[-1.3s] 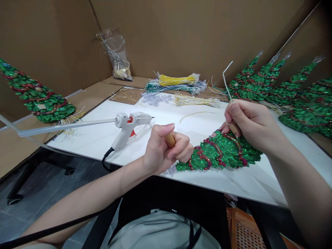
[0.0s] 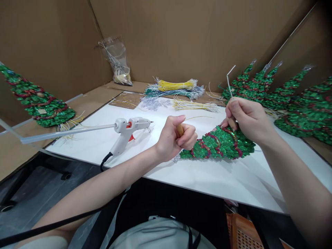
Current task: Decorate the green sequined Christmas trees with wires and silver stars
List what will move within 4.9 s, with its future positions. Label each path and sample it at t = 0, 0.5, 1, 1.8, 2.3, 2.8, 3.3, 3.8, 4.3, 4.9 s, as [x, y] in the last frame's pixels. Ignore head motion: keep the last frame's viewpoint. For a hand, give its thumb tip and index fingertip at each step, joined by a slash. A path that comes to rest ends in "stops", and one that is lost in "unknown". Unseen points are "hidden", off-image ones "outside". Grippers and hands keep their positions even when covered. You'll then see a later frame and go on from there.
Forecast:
wooden-handled awl: [180, 130] [180, 131] [170, 124] [175, 129] [175, 130] [176, 131] [175, 127] [176, 126] stops
white and green wire: [229, 86] [229, 86] [228, 88] [229, 88] [229, 88] [227, 88] [226, 87] [225, 88] [223, 90] [222, 90]
left hand: [188, 113]/[177, 141] [187, 113]/[177, 142] [171, 97]/[168, 137] [179, 103]/[172, 141] [186, 143]/[170, 162] [182, 115]/[174, 143] [177, 109]/[174, 138] [179, 107]/[175, 137] [180, 106]/[175, 137] [183, 106]/[176, 136]

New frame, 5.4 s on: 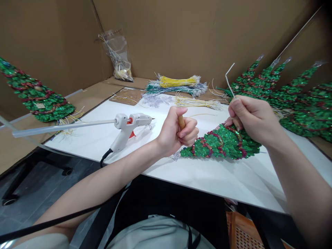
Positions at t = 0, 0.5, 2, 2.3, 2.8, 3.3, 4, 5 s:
white and green wire: [229, 85] [229, 85] [229, 86] [230, 86] [224, 88] [223, 88] [222, 89] [233, 88]
left hand: [187, 101]/[179, 133] [186, 103]/[180, 133] [186, 104]/[180, 133] [185, 101]/[179, 136] [190, 105]/[180, 137] [193, 105]/[181, 135] [195, 104]/[182, 134] [172, 88]/[174, 134]

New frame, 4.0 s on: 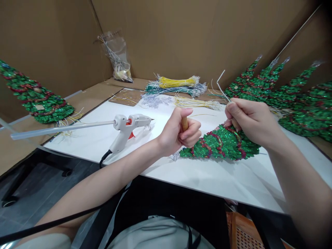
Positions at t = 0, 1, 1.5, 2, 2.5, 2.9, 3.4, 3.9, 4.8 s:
green sequined Christmas tree: [223, 144] [222, 142] [221, 139] [221, 139] [213, 142] [215, 151] [216, 153] [217, 151] [230, 153]
wooden-handled awl: [185, 123] [174, 121] [168, 118] [154, 123] [155, 142] [153, 159] [157, 164] [158, 143] [189, 129]
white and green wire: [221, 89] [232, 89] [262, 104] hidden hidden hidden hidden hidden hidden
left hand: [194, 104]/[181, 135] [170, 89]/[173, 135] [165, 86]/[168, 133] [175, 108]/[184, 128] [182, 143]/[175, 147] [178, 158]/[183, 158] [180, 161]/[184, 163] [184, 145]/[182, 143] [188, 129]/[186, 130]
right hand: [229, 104]/[233, 121] [235, 105]/[227, 118] [263, 89]/[258, 77] [268, 93]/[269, 72] [211, 153]/[211, 136] [216, 164]/[215, 142] [217, 164]/[216, 143] [212, 163]/[213, 140] [266, 115]/[244, 123]

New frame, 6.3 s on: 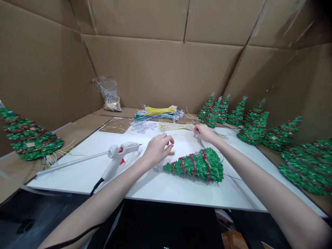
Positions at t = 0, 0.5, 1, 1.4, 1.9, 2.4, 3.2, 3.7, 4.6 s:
yellow and white wire: [180, 129] [194, 124] [195, 125] [195, 135] [193, 137] [193, 140] [192, 141] [188, 131] [128, 166]
left hand: [171, 145]/[172, 146] [188, 129]/[185, 129] [195, 127]/[192, 125] [195, 136]/[189, 147] [192, 140]/[186, 151] [190, 143]/[185, 153] [176, 158]/[170, 162] [175, 162]/[172, 162] [173, 162]/[168, 163]
right hand: [194, 131]/[194, 131] [208, 121]/[207, 124] [205, 124]/[205, 129] [201, 133]/[200, 132] [199, 130]/[198, 136] [197, 135]/[199, 141] [213, 126]/[212, 132] [209, 135]/[200, 134] [215, 178]/[206, 154]

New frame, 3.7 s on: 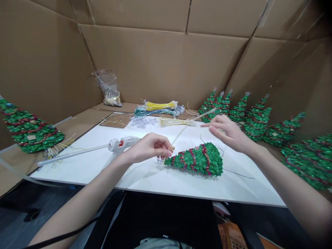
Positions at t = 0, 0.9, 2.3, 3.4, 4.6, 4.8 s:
green sequined Christmas tree: [199, 160] [199, 162] [198, 163] [198, 162] [191, 159] [191, 159]
yellow and white wire: [188, 125] [128, 159] [142, 172] [146, 177] [140, 162] [141, 162]
left hand: [174, 156]/[172, 155] [172, 156]/[168, 156] [176, 155]/[176, 156] [175, 157]/[178, 158] [168, 152]/[172, 153] [168, 152]/[171, 150]
right hand: [209, 129]/[201, 129] [214, 172]/[205, 148] [215, 182]/[211, 158] [213, 151]/[223, 166] [206, 162]/[214, 174] [215, 156]/[213, 170]

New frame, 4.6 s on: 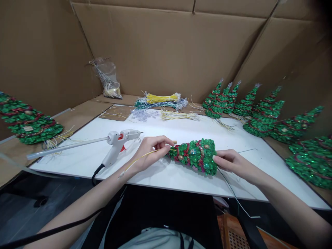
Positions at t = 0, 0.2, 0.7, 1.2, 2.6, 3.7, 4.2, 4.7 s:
yellow and white wire: [141, 156] [141, 156] [139, 156] [139, 153] [143, 165] [141, 156] [157, 147] [150, 149]
left hand: [170, 146]/[174, 148] [171, 146]/[174, 145] [172, 147]/[169, 146] [173, 149]/[164, 149] [174, 151]/[173, 152] [175, 148]/[176, 149] [179, 150]/[177, 149] [174, 151]/[170, 153]
right hand: [211, 158]/[219, 170] [221, 152]/[217, 166] [222, 154]/[216, 163] [216, 143]/[213, 157] unknown

